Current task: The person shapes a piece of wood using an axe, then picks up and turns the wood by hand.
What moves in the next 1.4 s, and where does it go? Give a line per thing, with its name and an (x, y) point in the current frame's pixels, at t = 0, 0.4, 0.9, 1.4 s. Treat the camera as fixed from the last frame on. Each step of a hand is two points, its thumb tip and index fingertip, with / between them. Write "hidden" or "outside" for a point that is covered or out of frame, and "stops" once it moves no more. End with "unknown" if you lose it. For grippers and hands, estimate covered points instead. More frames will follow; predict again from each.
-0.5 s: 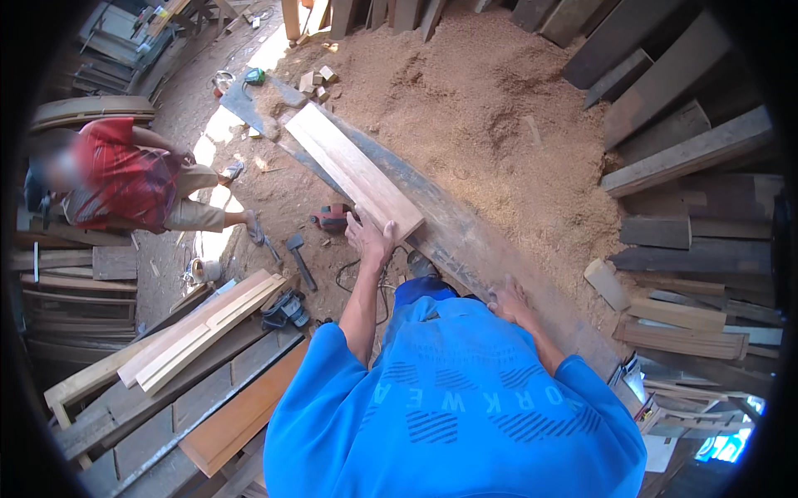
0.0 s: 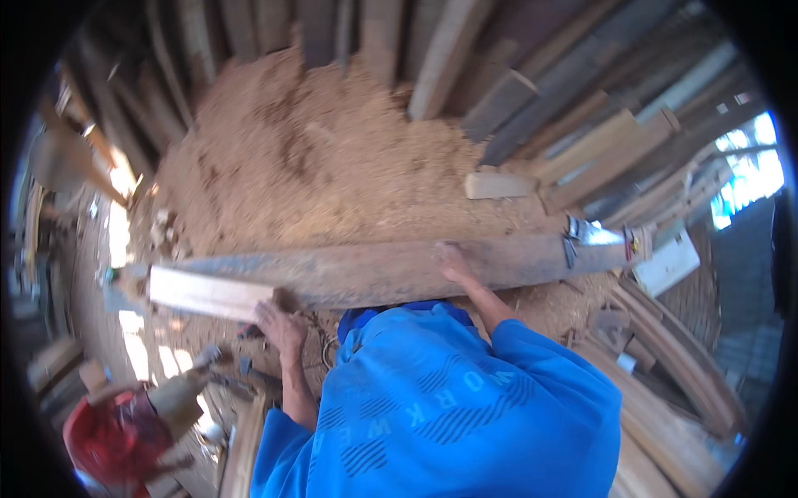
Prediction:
left hand: (296, 314)/(264, 300) (284, 296)/(247, 291) (301, 296)/(271, 287) (318, 291)/(294, 287)
right hand: (435, 258)/(439, 247) (517, 264)/(526, 258) (494, 280)/(495, 279) (427, 242)/(428, 239)

